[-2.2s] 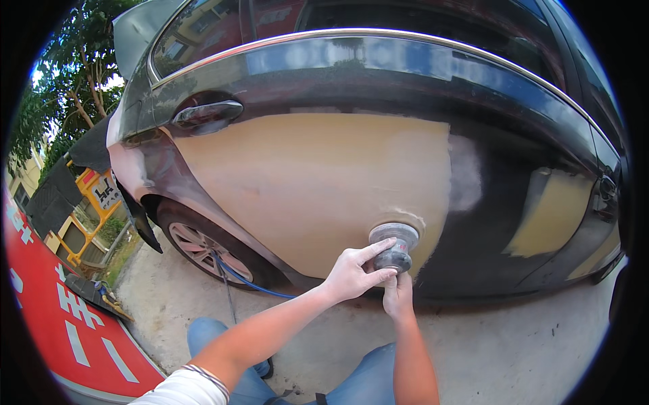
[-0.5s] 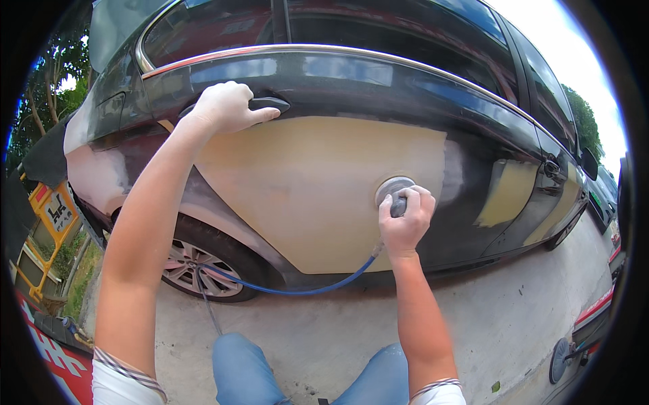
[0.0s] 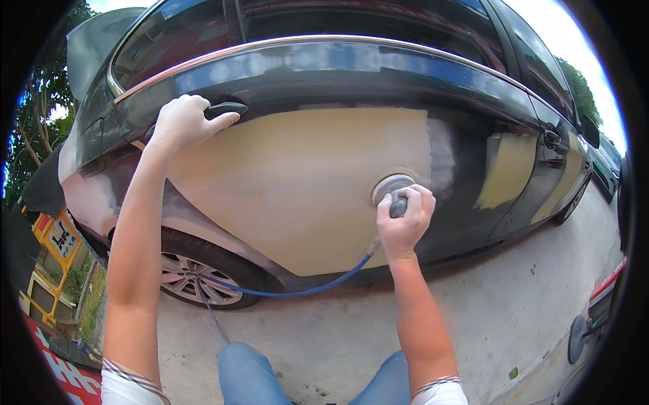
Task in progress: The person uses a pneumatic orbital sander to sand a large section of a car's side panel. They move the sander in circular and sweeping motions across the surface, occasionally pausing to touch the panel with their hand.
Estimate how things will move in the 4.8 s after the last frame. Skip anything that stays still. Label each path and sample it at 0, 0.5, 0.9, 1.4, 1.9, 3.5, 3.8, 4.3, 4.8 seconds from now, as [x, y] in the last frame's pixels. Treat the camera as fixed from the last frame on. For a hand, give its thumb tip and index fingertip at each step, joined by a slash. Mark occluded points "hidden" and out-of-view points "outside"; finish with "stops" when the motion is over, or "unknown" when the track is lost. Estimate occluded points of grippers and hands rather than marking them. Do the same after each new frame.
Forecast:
gray pneumatic orbital sander with blue hose: [396, 194] [406, 200] [426, 206] [419, 217] [406, 237] [392, 239] [395, 243] [397, 232] [411, 239]
left hand: [234, 118]/[200, 126] [231, 117]/[200, 124] [236, 113]/[204, 118] [229, 111]/[197, 115] [227, 113]/[199, 114] [213, 104]/[192, 96] [218, 109]/[190, 111] [219, 106]/[188, 107] [224, 107]/[191, 109]
right hand: [390, 198]/[401, 195] [403, 201]/[414, 199] [439, 199]/[440, 205] [425, 217]/[430, 219] [411, 239]/[417, 240] [402, 239]/[405, 241] [402, 243]/[405, 244] [402, 232]/[406, 234] [418, 239]/[418, 241]

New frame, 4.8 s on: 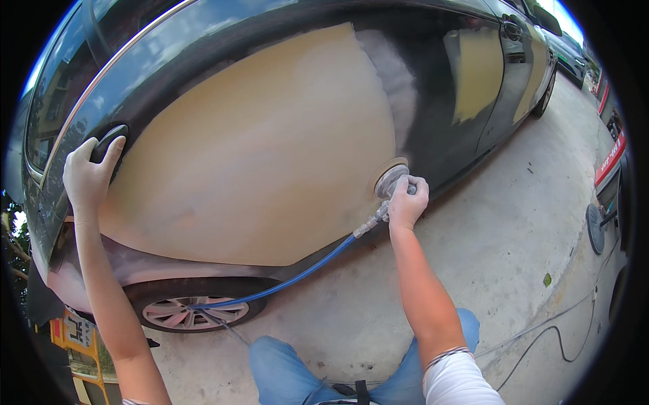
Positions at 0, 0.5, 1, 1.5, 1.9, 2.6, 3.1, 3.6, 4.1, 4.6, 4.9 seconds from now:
gray pneumatic orbital sander with blue hose: [394, 182] [397, 189] [393, 190] [386, 195] [397, 173] [398, 168] [404, 159] [405, 156] [365, 186] [372, 184] [364, 172]
left hand: [120, 136]/[95, 157] [121, 137]/[99, 157] [122, 136]/[101, 152] [124, 136]/[102, 150] [125, 135]/[102, 153] [125, 135]/[102, 153] [124, 135]/[102, 152] [124, 135]/[102, 155] [124, 136]/[103, 151] [123, 135]/[101, 143] [123, 134]/[101, 145]
right hand: [402, 179]/[403, 181] [405, 182]/[405, 186] [406, 185]/[406, 184] [398, 194]/[397, 192] [413, 171]/[410, 172] [413, 164]/[410, 165] [419, 155]/[417, 157] [418, 151]/[416, 153] [370, 191]/[373, 187] [380, 186]/[382, 182] [372, 171]/[373, 169]

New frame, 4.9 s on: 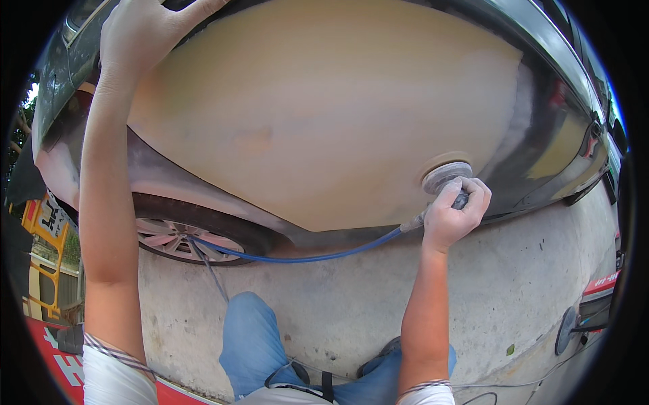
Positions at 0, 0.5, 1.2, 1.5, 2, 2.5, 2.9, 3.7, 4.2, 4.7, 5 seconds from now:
gray pneumatic orbital sander with blue hose: [449, 180] [410, 177] [414, 169] [471, 164] [482, 169] [479, 172] [454, 177] [423, 193] [401, 201] [427, 209] [440, 195]
left hand: [219, 1]/[173, 8] outside/[175, 10] outside/[177, 6] outside/[174, 9] outside/[176, 10] outside/[177, 10] [218, 6]/[179, 6] [211, 7]/[171, 3] [216, 0]/[168, 13] stops
right hand: [457, 183]/[459, 182] [412, 180]/[415, 180] [420, 174]/[424, 174] [481, 161]/[483, 162] [494, 164]/[495, 165] [491, 170]/[492, 171] [464, 178]/[467, 179] [433, 195]/[437, 197] [405, 207]/[410, 209] [434, 213]/[437, 212] [445, 198]/[448, 198]

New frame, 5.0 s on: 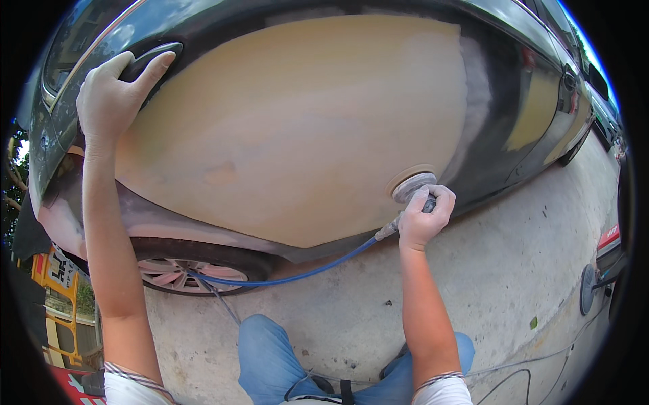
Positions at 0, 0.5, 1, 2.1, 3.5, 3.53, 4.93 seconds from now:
gray pneumatic orbital sander with blue hose: [417, 189] [420, 167] [406, 187] [413, 156] [401, 203] [411, 200] [419, 203]
left hand: [168, 58]/[131, 75] [163, 59]/[131, 71] [166, 52]/[129, 77] [162, 61]/[133, 63] [160, 60]/[126, 55] [161, 58]/[126, 53] [120, 56]/[108, 84]
right hand: [423, 191]/[426, 190] [425, 163]/[430, 163] [412, 186]/[415, 185] [419, 153]/[422, 153] [418, 206]/[413, 207] [433, 201]/[427, 203] [430, 205]/[429, 205]

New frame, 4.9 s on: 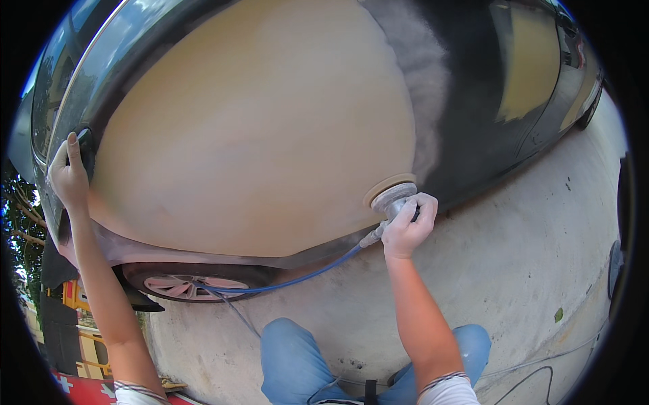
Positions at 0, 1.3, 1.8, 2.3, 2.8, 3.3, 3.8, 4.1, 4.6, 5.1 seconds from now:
gray pneumatic orbital sander with blue hose: [396, 200] [267, 243] [350, 218] [355, 237] [338, 243] [289, 252] [332, 234] [350, 237] [329, 242] [332, 231]
left hand: [71, 134]/[76, 151] [285, 269]/[247, 241] [366, 249]/[343, 210] [365, 261]/[352, 229] [350, 264]/[341, 231] [298, 281]/[278, 249] [343, 264]/[327, 228] [362, 260]/[352, 228] [341, 265]/[328, 233] [340, 263]/[331, 230]
right hand: [410, 202]/[410, 202] [279, 274]/[277, 252] [363, 248]/[350, 225] [360, 259]/[359, 237] [345, 261]/[347, 239] [298, 280]/[299, 257] [343, 259]/[338, 236] [358, 255]/[354, 233] [338, 260]/[340, 240] [346, 254]/[344, 237]

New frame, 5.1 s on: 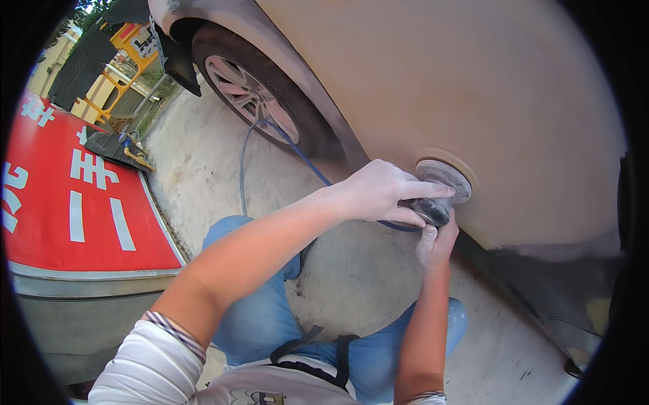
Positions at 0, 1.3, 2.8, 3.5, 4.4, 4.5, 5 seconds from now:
gray pneumatic orbital sander with blue hose: [439, 192] [451, 207] [399, 148] [337, 97] [377, 78] [331, 60] [501, 162]
left hand: [416, 225]/[445, 194] [433, 242]/[426, 207] [365, 120]/[374, 147] [276, 65]/[301, 94] [353, 110]/[353, 75] [303, 88]/[317, 67] [479, 212]/[492, 146]
right hand: [427, 223]/[432, 204] [439, 234]/[444, 228] [387, 212]/[392, 197] [333, 145]/[342, 130] [360, 115]/[394, 116] [314, 91]/[348, 88] [494, 211]/[509, 203]

